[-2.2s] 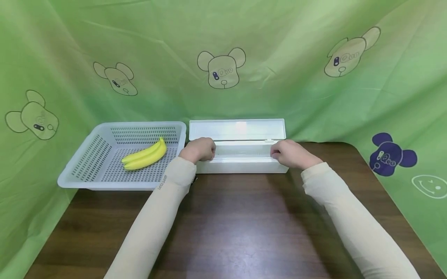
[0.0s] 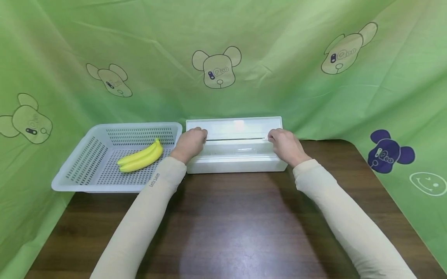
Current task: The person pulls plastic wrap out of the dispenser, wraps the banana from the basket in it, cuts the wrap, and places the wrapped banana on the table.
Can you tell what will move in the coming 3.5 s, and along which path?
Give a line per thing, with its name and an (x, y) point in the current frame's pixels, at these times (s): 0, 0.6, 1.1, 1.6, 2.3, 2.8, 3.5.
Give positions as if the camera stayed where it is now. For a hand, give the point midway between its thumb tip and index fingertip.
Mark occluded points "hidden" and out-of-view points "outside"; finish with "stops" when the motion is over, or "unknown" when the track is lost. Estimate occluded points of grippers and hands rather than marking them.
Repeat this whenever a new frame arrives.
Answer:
clear plastic wrap: (237, 147) (238, 145) (239, 145) (240, 140) (238, 136) (238, 134) (238, 130)
left hand: (215, 141) (212, 138) (214, 138) (211, 132) (211, 124) (210, 119) (208, 114)
right hand: (282, 139) (284, 135) (285, 134) (287, 130) (288, 123) (288, 118) (287, 113)

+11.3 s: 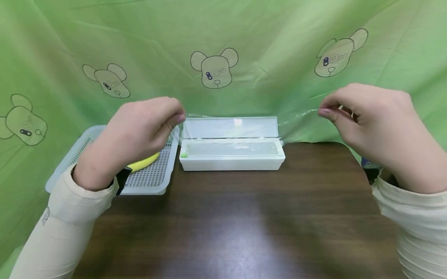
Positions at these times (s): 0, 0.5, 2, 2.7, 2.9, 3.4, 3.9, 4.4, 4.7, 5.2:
clear plastic wrap: (243, 133) (249, 161) (238, 209) (234, 203) (234, 203) (234, 207) (236, 212) stops
left hand: (194, 121) (213, 178) (197, 248) (203, 236) (205, 233) (207, 242) (206, 241) (199, 239) (197, 236) (196, 232)
right hand: (333, 112) (339, 148) (318, 261) (291, 243) (289, 240) (287, 248) (294, 247) (303, 240) (304, 215) (295, 158)

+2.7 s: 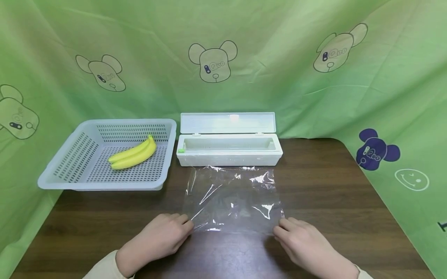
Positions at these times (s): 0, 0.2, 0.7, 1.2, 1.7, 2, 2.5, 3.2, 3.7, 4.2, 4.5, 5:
clear plastic wrap: (232, 199) (231, 199) (232, 203) (233, 208) stops
left hand: (201, 232) (203, 229) (205, 238) (204, 237) (197, 235) (195, 232) (194, 228) (173, 187) (136, 135) (124, 123) (132, 128) (138, 148)
right hand: (290, 237) (287, 235) (285, 243) (292, 242) (301, 235) (302, 210) (292, 153) (283, 145) stops

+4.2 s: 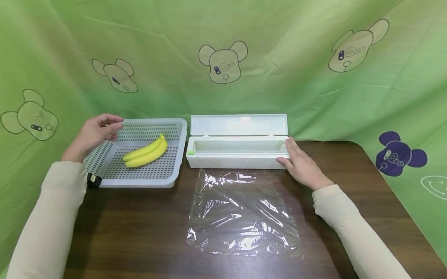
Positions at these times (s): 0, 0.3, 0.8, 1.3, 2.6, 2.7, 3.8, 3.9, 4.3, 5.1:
yellow banana bunch: (147, 153) (147, 153) (147, 153) (145, 153) (148, 144) (146, 143) (142, 128) (143, 128) (149, 129) (177, 140)
left hand: (136, 124) (144, 130) (149, 149) (144, 162) (145, 142) (144, 142) (135, 127) (136, 126) (142, 127) (169, 136)

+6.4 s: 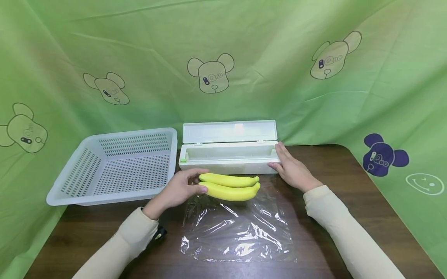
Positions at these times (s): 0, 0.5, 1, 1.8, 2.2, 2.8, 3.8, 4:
yellow banana bunch: (230, 187) (236, 200) (238, 204) (235, 206) stops
left hand: (220, 181) (227, 194) (229, 200) (225, 202) (216, 198) (203, 233) (198, 256) (198, 257)

